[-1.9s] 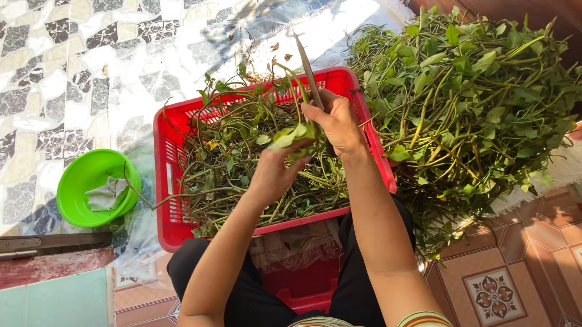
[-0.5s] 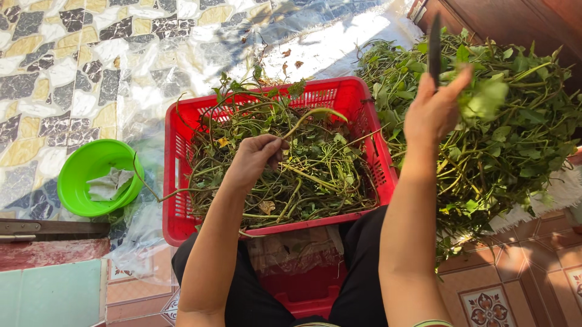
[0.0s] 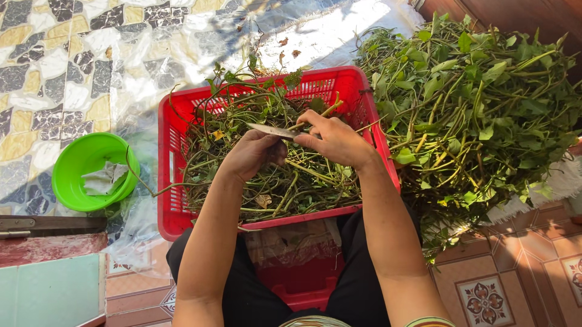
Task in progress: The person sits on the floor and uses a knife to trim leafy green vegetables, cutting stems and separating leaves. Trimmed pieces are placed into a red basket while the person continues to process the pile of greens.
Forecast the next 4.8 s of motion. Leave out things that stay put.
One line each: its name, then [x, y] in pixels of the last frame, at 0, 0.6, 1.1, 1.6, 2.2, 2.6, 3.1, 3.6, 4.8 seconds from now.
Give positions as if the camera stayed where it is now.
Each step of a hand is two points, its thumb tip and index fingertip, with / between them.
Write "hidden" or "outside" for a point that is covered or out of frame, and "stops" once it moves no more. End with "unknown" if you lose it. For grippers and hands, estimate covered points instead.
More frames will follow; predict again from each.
kitchen knife with black handle: [280, 133] [416, 53] [388, 60] [375, 57] [317, 86] [332, 84] [355, 81] hidden [367, 68]
long thin vine stem: hidden [345, 134] [346, 136] [306, 57] [324, 99] [277, 76] [327, 108] [306, 119] hidden
left hand: [277, 133]/[286, 139] [328, 150]/[318, 146] [328, 148]/[311, 153] [272, 83]/[272, 87] [295, 117]/[296, 120] [272, 52]/[278, 58] [319, 130]/[319, 129] [290, 128]/[295, 125] [286, 140]/[287, 138]
right hand: [297, 139]/[299, 121] [411, 75]/[433, 56] [387, 78]/[385, 71] [381, 84]/[378, 65] [338, 89]/[346, 81] [315, 117]/[315, 90] [344, 89]/[336, 98] [324, 118]/[317, 117] [370, 87]/[390, 65]

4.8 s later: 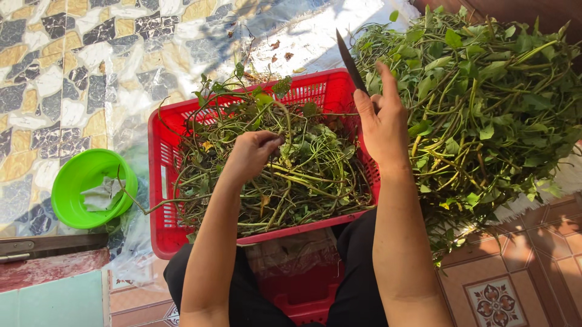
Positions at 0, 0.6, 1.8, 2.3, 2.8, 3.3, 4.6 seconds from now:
kitchen knife with black handle: [353, 71] [273, 101] [276, 124] [287, 111] [276, 111] [328, 102] [277, 98]
long brownish-green vine stem: [285, 118] [233, 93] [299, 106] [300, 119] [314, 116] [356, 103] hidden
left hand: [275, 145]/[277, 143] [216, 109]/[222, 105] [263, 123]/[267, 120] [266, 124]/[272, 132] [286, 139]/[274, 129] [246, 123]/[214, 93] [301, 143]/[296, 128]
right hand: [357, 92]/[377, 66] [300, 128]/[288, 106] [289, 139]/[302, 86] [306, 126]/[308, 105] [299, 127]/[300, 126] [340, 108]/[330, 108] [303, 118]/[293, 106]

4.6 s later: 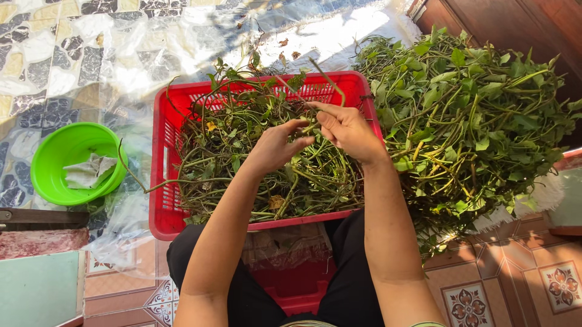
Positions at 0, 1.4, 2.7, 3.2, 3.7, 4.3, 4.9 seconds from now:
kitchen knife with black handle: [295, 94] [358, 69] [354, 76] [384, 55] [458, 64] [285, 109] [335, 87]
leafy green vine sprig: [311, 127] [330, 112] [322, 76] [299, 82] [222, 60] [280, 111] [285, 94]
left hand: [310, 140]/[306, 125] [315, 135]/[314, 139] [305, 126]/[289, 107] [295, 120]/[293, 119] [220, 95]/[226, 94] [272, 111]/[275, 120] [249, 111]/[261, 114]
right hand: [319, 114]/[307, 104] [360, 83]/[372, 81] [355, 83]/[359, 82] [390, 70]/[403, 71] [456, 77]/[502, 84] [304, 121]/[308, 101] [353, 78]/[323, 110]

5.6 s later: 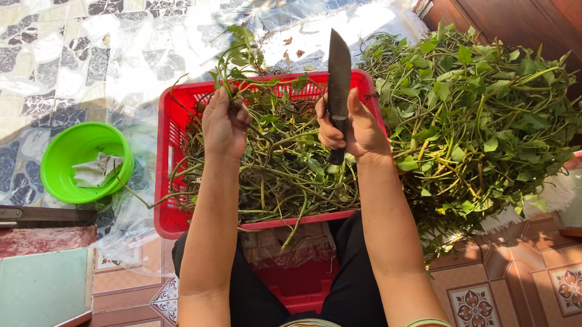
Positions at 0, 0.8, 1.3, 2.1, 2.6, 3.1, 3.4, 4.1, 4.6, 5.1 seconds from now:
kitchen knife with black handle: [338, 93] [315, 125] [307, 117] [295, 116] [289, 116] [313, 86] [349, 77] [440, 55] [293, 102] [313, 87]
leafy green vine sprig: [233, 65] [281, 95] [261, 95] [282, 90] [309, 109] [310, 95] [298, 98] hidden hidden hidden
bare brown vine stem: hidden hidden hidden hidden hidden hidden hidden hidden [294, 117] [309, 116]
left hand: [221, 90]/[233, 92] [271, 104]/[273, 118] [261, 107]/[268, 115] [264, 101]/[270, 115] [284, 111]/[291, 109] [287, 111]/[289, 119] [277, 110]/[274, 111] [284, 114]/[285, 115] [288, 114]/[287, 115] [287, 125]/[288, 123]
right hand: [360, 90]/[323, 114] [335, 129]/[298, 125] [317, 133]/[326, 92] [343, 112]/[335, 86] [296, 125]/[309, 108] [317, 100]/[331, 86] [330, 107]/[342, 65] [416, 63]/[451, 51] [285, 126]/[285, 121] [304, 110]/[308, 111]

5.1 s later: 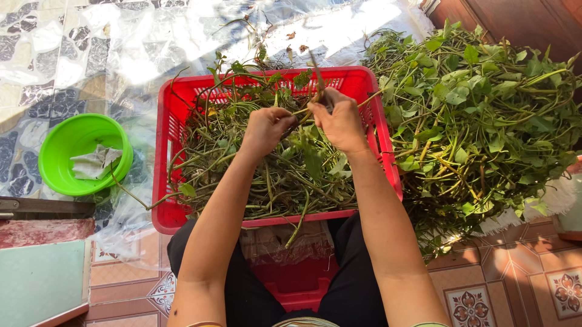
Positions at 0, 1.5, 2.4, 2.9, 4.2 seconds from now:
kitchen knife with black handle: [319, 82] [447, 45] hidden hidden [293, 99]
bare brown vine stem: [314, 111] [307, 71] hidden hidden hidden
thick branching vine stem: hidden hidden hidden [336, 80] [266, 73]
left hand: [291, 120]/[292, 117] [283, 104]/[293, 106] [266, 84]/[270, 78] [265, 88]/[255, 71] [260, 85]/[270, 85]
right hand: [309, 105]/[313, 105] [418, 75]/[461, 43] [399, 61]/[434, 47] [378, 74]/[380, 73] [301, 115]/[307, 77]

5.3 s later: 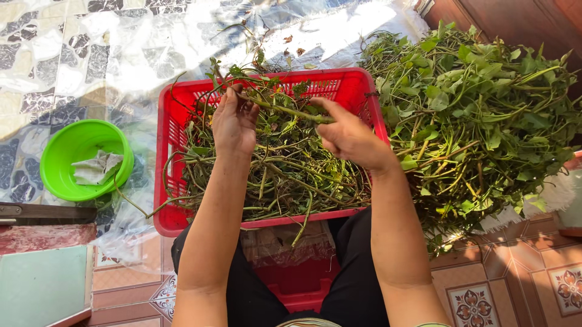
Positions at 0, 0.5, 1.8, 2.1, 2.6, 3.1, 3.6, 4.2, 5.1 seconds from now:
kitchen knife with black handle: hidden [292, 105] [283, 100] [324, 82] [363, 78] [404, 73] [409, 70] hidden hidden
thick branching vine stem: [277, 107] [257, 96] [234, 99] [234, 97] [282, 104] hidden hidden hidden hidden
arched green vine stem: hidden hidden hidden hidden hidden hidden [292, 108] [282, 105] [267, 107]
left hand: [228, 92]/[237, 88] [247, 90]/[254, 89] [250, 94]/[255, 94] [244, 95]/[248, 94] [273, 104]/[281, 102] [276, 154]/[274, 158] [271, 103]/[268, 98] [264, 101]/[263, 98] [259, 104]/[265, 83]
right hand: [321, 126]/[315, 102] [308, 122]/[308, 99] [296, 114]/[294, 93] [328, 92]/[326, 95] [308, 120]/[313, 122] [388, 84]/[413, 64] [395, 84]/[401, 69] [334, 107]/[321, 85] [357, 96]/[347, 84]

